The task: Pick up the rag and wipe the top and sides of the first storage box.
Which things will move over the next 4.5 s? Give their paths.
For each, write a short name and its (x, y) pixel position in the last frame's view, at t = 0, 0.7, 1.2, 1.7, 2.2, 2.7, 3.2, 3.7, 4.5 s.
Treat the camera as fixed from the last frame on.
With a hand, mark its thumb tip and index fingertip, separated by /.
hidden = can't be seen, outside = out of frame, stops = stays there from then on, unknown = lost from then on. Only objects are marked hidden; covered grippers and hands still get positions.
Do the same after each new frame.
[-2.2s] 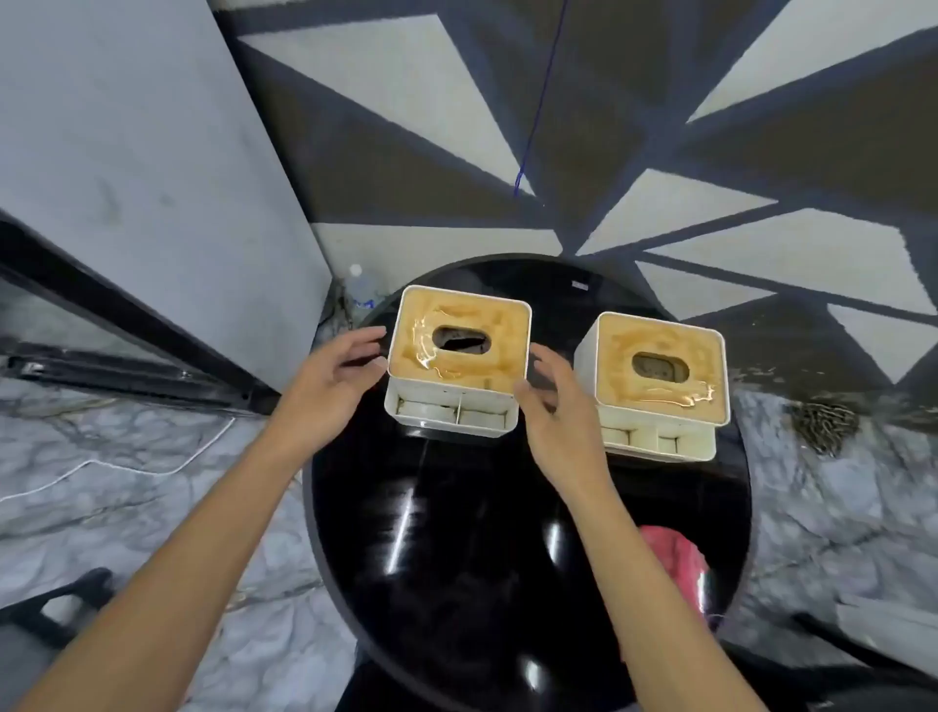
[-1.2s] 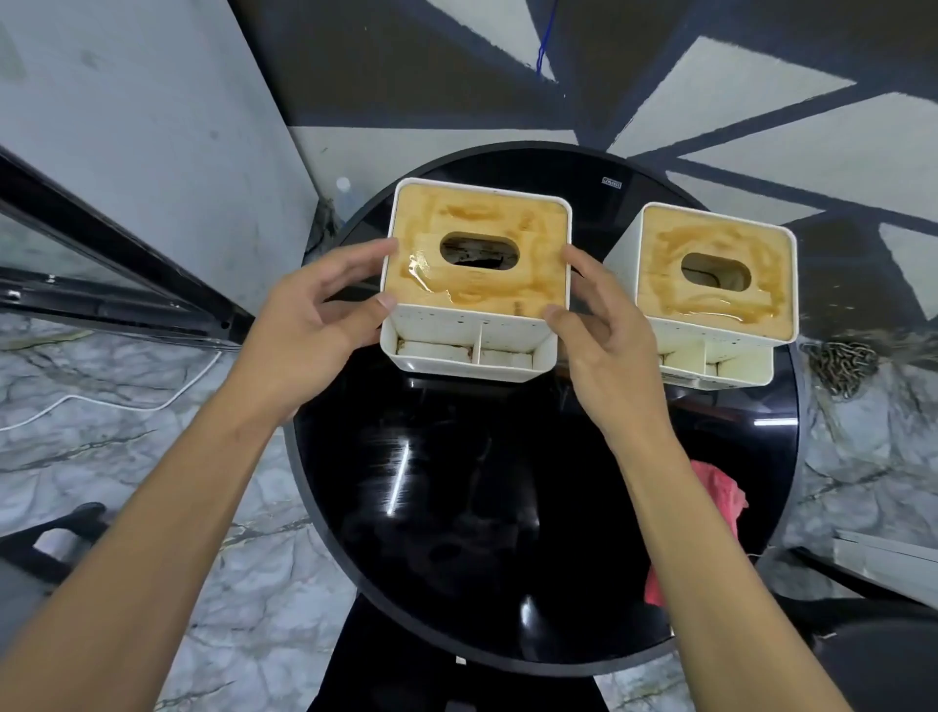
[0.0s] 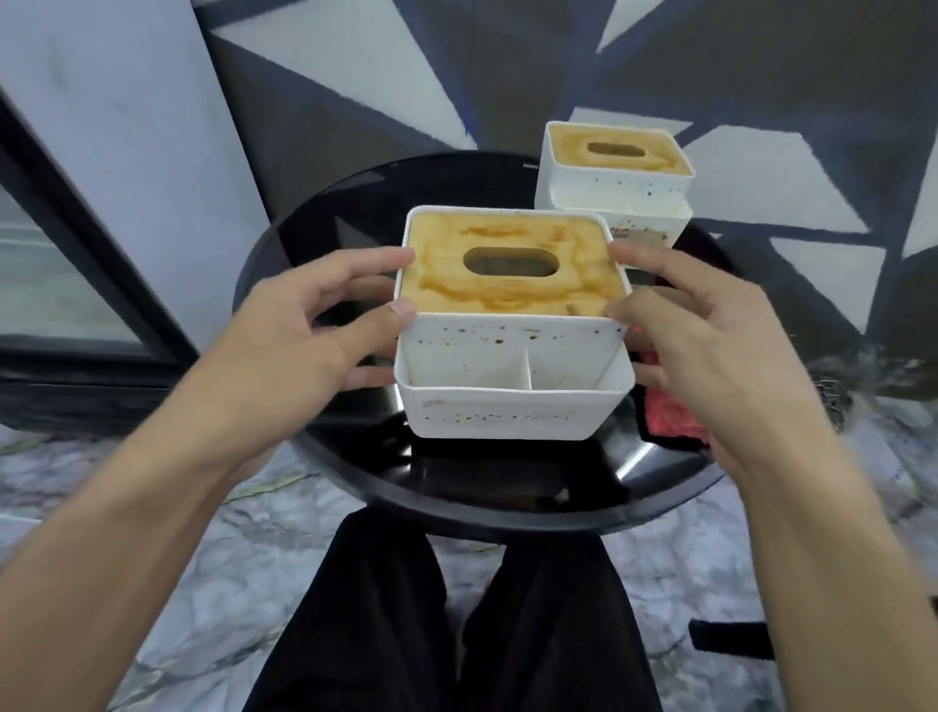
white storage box with wooden lid: (513, 320) (511, 341) (511, 341) (511, 341) (511, 341) (511, 341) (511, 341) (510, 345) (514, 339)
red rag: (671, 405) (671, 405) (671, 405) (658, 343) (665, 336) (667, 194) (461, 242) (453, 282) (471, 235)
left hand: (404, 304)/(417, 253) (373, 305)/(386, 245) (391, 324)/(387, 280) (390, 338)/(405, 291) (389, 316)/(395, 288) (435, 332)/(411, 209) (451, 368)/(429, 239) stops
right hand: (617, 302)/(599, 245) (635, 306)/(631, 261) (669, 328)/(693, 274) (639, 354)/(657, 326) (660, 337)/(646, 313) (677, 159)/(651, 126) (445, 234)/(422, 229) (440, 272)/(409, 257) (450, 222)/(424, 214)

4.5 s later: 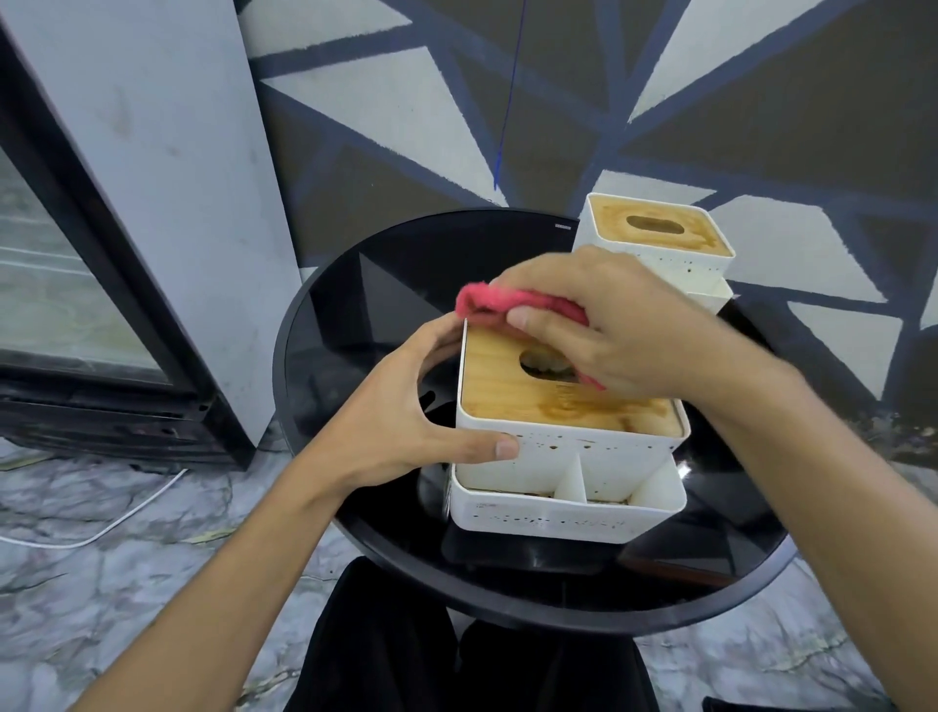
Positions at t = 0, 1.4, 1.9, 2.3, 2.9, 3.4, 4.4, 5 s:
white storage box with wooden lid: (566, 420) (565, 419) (566, 422) (567, 423) (565, 420) (561, 418) (600, 436) (606, 436)
red rag: (522, 308) (513, 318) (517, 384) (544, 402) (710, 341) (727, 341) (601, 338) (586, 348)
left hand: (512, 450)/(487, 316) (506, 448)/(486, 327) (504, 446)/(487, 322) (508, 450)/(488, 321) (486, 456)/(477, 325) (542, 470)/(453, 398) (555, 532)/(549, 316) (536, 511)/(538, 322)
right hand: (513, 305)/(483, 292) (498, 319)/(473, 323) (498, 382)/(480, 391) (528, 392)/(493, 404) (682, 280)/(641, 279) (698, 280)/(669, 274) (568, 307)/(547, 301) (549, 329)/(535, 332)

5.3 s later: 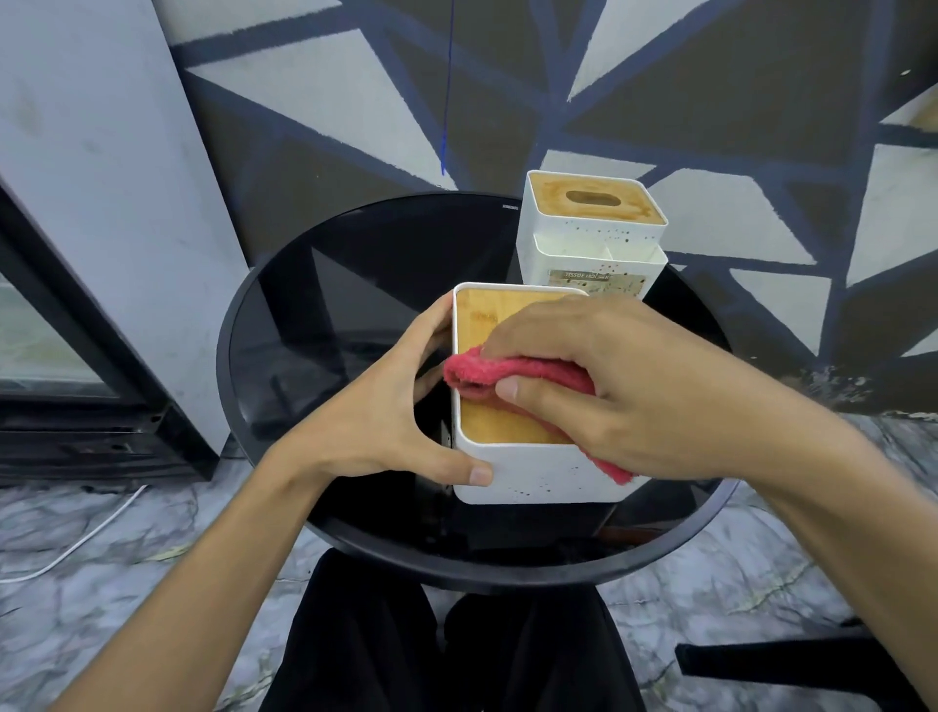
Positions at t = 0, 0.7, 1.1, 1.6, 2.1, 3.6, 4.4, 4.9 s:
white storage box with wooden lid: (548, 402) (549, 402) (548, 403) (544, 394) (546, 401) (547, 397) (541, 428) (543, 428)
red rag: (522, 379) (522, 319) (512, 344) (532, 429) (514, 300) (629, 322) (654, 296) (649, 289)
left hand: (480, 476)/(478, 303) (485, 474)/(481, 300) (482, 471)/(479, 304) (485, 474)/(480, 300) (481, 475)/(479, 298) (468, 461)/(462, 293) (454, 455)/(446, 336) (455, 449)/(519, 310)
right hand: (498, 377)/(475, 387) (489, 294)/(467, 286) (484, 345)/(451, 337) (512, 438)/(470, 421) (485, 276)/(463, 265) (612, 278)/(572, 270) (637, 249)/(611, 244) (639, 245)/(610, 237)

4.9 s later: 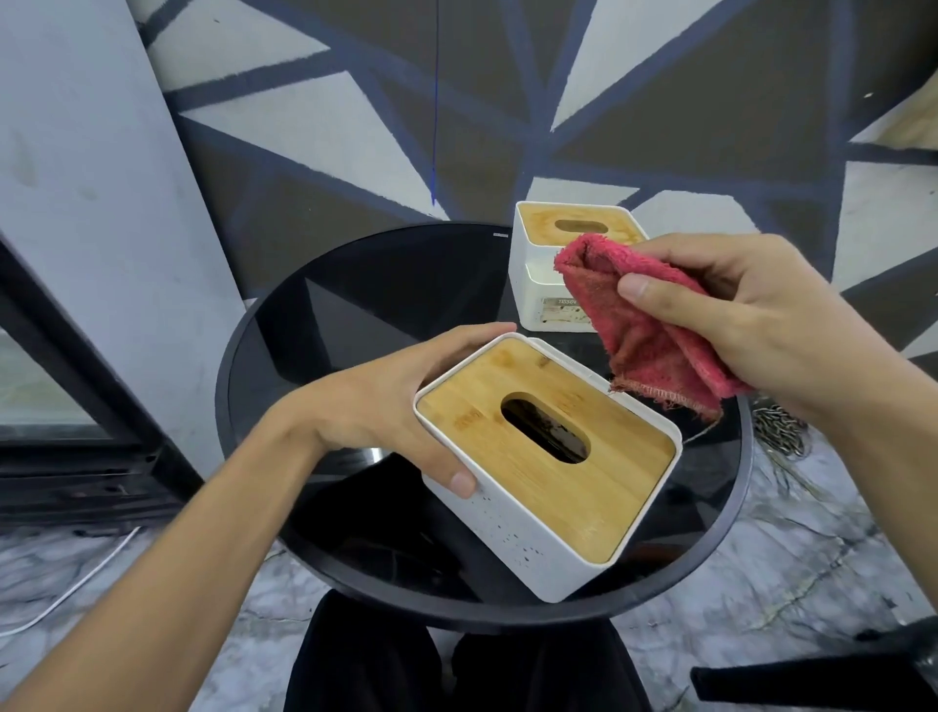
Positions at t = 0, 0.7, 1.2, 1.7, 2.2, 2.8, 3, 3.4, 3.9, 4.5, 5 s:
white storage box with wooden lid: (545, 461) (528, 414) (528, 419) (533, 419) (537, 420) (534, 419) (536, 420) (536, 422) (536, 423) (540, 428) (529, 426)
red rag: (642, 323) (563, 336) (497, 356) (519, 436) (514, 333) (516, 434) (521, 433) (516, 347) (507, 407) (605, 416) (653, 346)
left hand: (458, 486)/(516, 343) (555, 473)/(499, 354) (518, 480)/(455, 331) (513, 483)/(452, 333) (515, 485)/(455, 330) (508, 483)/(451, 335) (509, 481)/(457, 336) (509, 482)/(456, 332) (507, 480)/(448, 334) (480, 496)/(467, 337) (499, 513)/(439, 365)
right hand: (629, 281)/(601, 275) (538, 303)/(511, 304) (460, 352)/(440, 350) (486, 442)/(471, 451) (473, 309)/(448, 310) (481, 448)/(442, 451) (485, 446)/(452, 455) (475, 315)/(446, 313) (474, 419)/(436, 411) (572, 387)/(522, 363) (634, 299)/(600, 285)

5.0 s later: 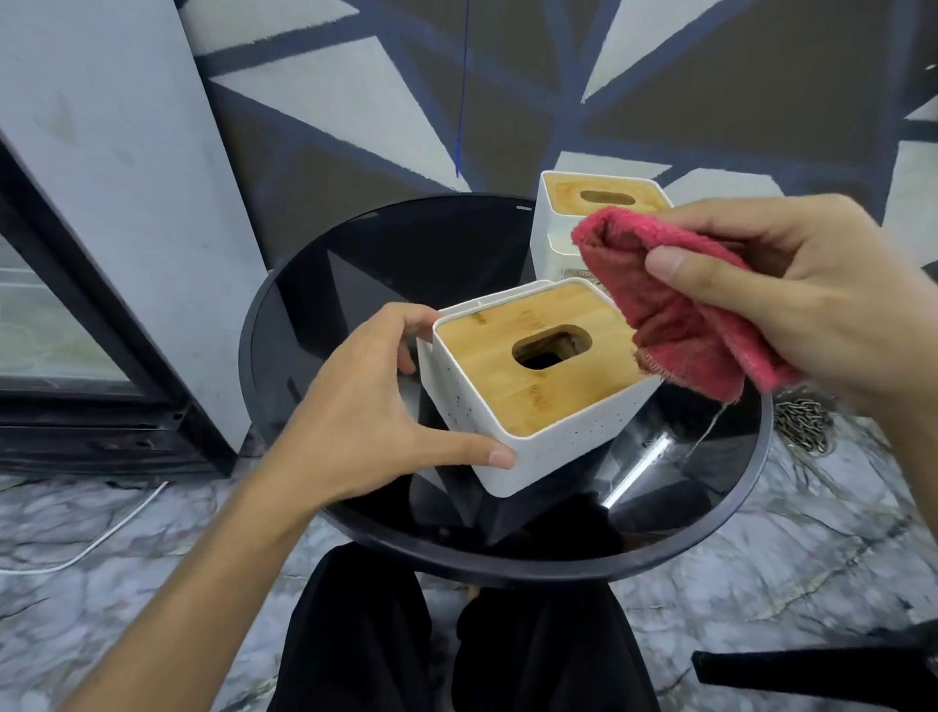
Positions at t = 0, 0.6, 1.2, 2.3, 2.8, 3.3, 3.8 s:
red rag: (674, 302) (683, 308) (627, 273) (589, 368) (616, 312) (571, 322) (603, 405)
left hand: (508, 465)/(456, 324) (580, 441)/(475, 410) (540, 459)/(525, 336) (541, 453)/(514, 347) (538, 456)/(498, 344) (540, 456)/(506, 345) (542, 448)/(527, 352)
right hand: (657, 254)/(623, 238) (663, 253)/(632, 233) (600, 229)/(572, 221) (541, 364)/(501, 364) (576, 289)/(536, 281) (531, 307)/(505, 299) (555, 402)/(518, 391)

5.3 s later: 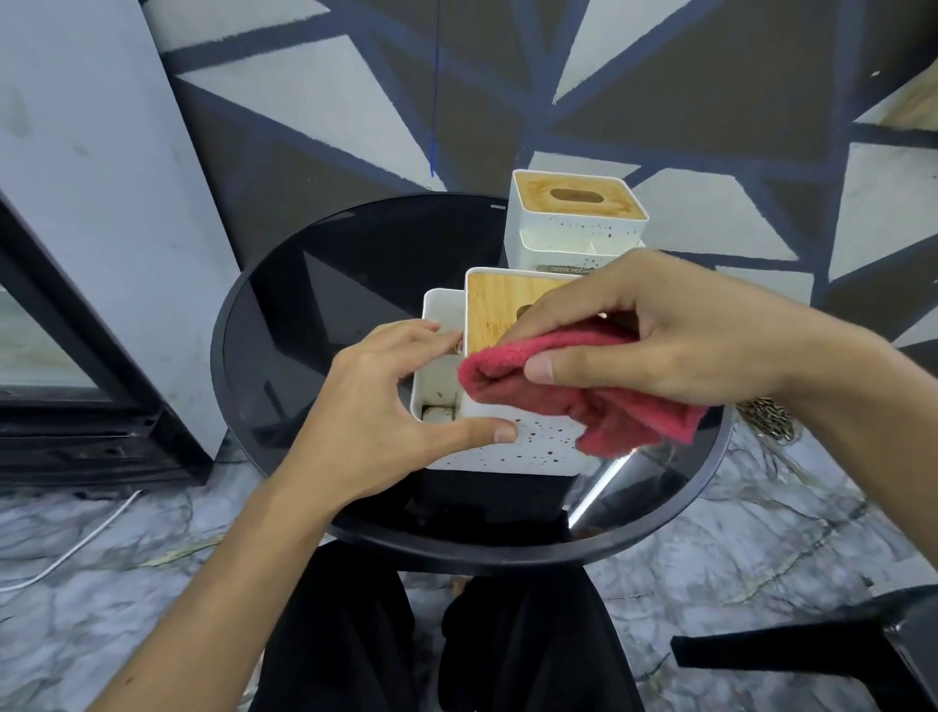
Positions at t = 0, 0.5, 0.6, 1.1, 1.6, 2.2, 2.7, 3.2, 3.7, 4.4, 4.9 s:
white storage box with wooden lid: (528, 370) (530, 371) (530, 372) (514, 363) (492, 348) (514, 358) (509, 358) (511, 355) stops
red rag: (580, 388) (590, 334) (594, 332) (626, 306) (650, 304) (655, 338) (633, 378) (605, 323) (603, 383) (596, 318) (605, 378)
left hand: (510, 432)/(487, 347) (450, 359)/(460, 338) (454, 357)/(462, 337) (444, 343)/(454, 335) (459, 337)/(452, 339) (538, 337)/(538, 292) (549, 353)/(535, 320) (548, 353)/(529, 321) (547, 352)/(531, 322) stops
right hand: (532, 364)/(491, 364) (565, 294)/(531, 283) (569, 289)/(534, 279) (612, 257)/(579, 236) (635, 254)/(615, 236) (699, 303)/(687, 269) (663, 344)/(657, 315) (632, 322)/(618, 286) (615, 388)/(614, 337) (623, 304)/(598, 278) (624, 372)/(613, 328)

